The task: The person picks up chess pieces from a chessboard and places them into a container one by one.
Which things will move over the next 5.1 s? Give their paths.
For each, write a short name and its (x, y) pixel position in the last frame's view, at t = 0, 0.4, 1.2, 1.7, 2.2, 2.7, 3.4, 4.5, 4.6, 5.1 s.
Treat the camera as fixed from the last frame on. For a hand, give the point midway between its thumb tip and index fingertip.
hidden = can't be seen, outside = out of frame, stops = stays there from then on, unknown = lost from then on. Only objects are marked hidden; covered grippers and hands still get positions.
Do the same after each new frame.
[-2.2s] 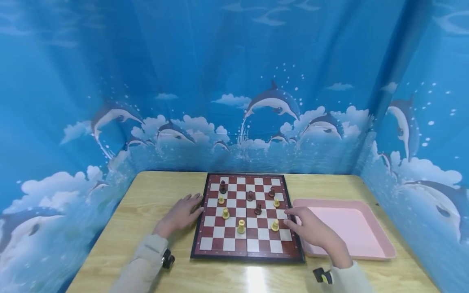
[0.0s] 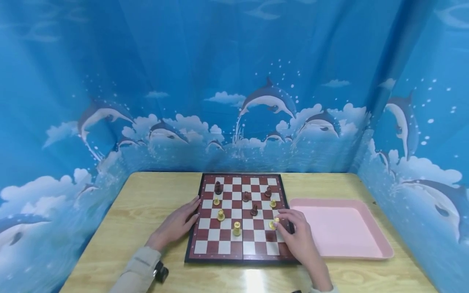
cream chess bishop: (274, 223) (283, 217) (307, 215) (308, 215) (308, 215) (309, 228) (310, 251) stops
right hand: (274, 222) (284, 217) (309, 213) (308, 213) (309, 214) (307, 214) (306, 215) (261, 223) (250, 226) (236, 229)

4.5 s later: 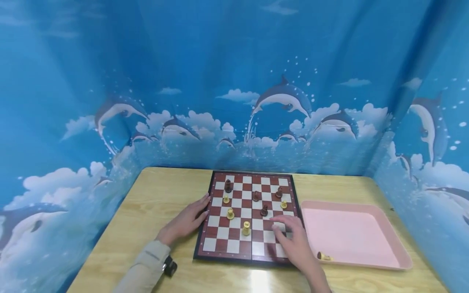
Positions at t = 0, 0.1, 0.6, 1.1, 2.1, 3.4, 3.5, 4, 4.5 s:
tall cream chess piece: (246, 229) (246, 229) (246, 228) (246, 228) (260, 224) (323, 219) stops
right hand: (271, 224) (260, 227) (245, 229) (243, 226) (261, 223) (325, 218) stops

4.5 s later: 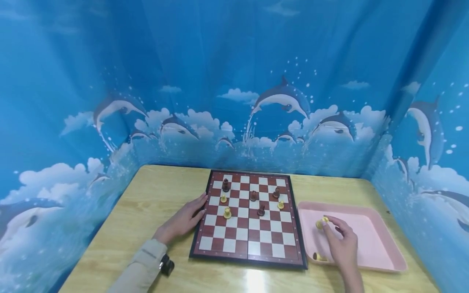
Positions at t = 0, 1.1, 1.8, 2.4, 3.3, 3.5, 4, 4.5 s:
cream chess pawn: (281, 204) (281, 204) (281, 204) (281, 204) (280, 205) (280, 207) (283, 202) (296, 208)
right hand: (324, 220) (324, 220) (310, 210) (289, 200) (280, 206) (279, 206) (285, 199) (299, 206)

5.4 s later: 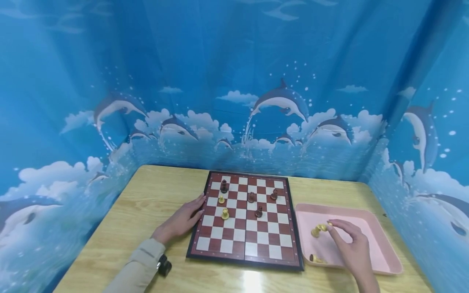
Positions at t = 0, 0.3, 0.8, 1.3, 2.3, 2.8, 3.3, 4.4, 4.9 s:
cream chess pawn: (325, 227) (329, 226) (331, 228) (333, 229) (331, 228) (329, 216) stops
right hand: (328, 226) (332, 226) (335, 225) (334, 226) (333, 226) (321, 231) (297, 233) (269, 191) (271, 194)

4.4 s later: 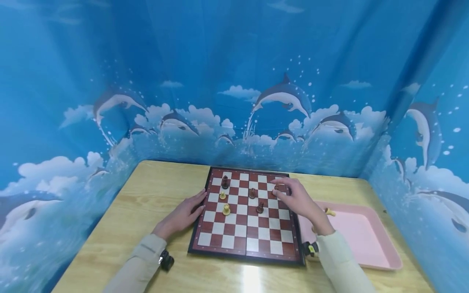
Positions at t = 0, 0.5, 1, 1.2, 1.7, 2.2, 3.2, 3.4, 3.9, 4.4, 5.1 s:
dark brown chess piece: (275, 190) (275, 191) (275, 194) (274, 197) (271, 191) (278, 193) (290, 202) (294, 204) (308, 212) (322, 217) (339, 222)
right hand: (271, 188) (273, 190) (273, 193) (272, 197) (269, 187) (275, 190) (289, 197) (293, 201) (305, 208) (319, 214) (335, 221)

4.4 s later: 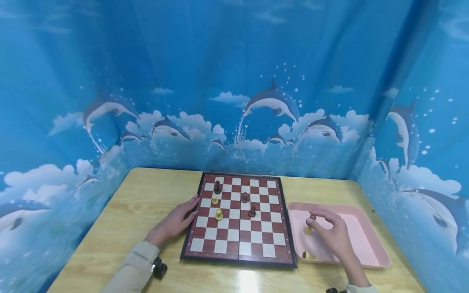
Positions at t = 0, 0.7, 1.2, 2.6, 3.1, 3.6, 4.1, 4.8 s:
dark brown chess piece: (311, 218) (328, 223) (328, 226) (308, 212) stops
right hand: (309, 215) (325, 222) (325, 224) (320, 224) (298, 217) (263, 211) (251, 208) (250, 211)

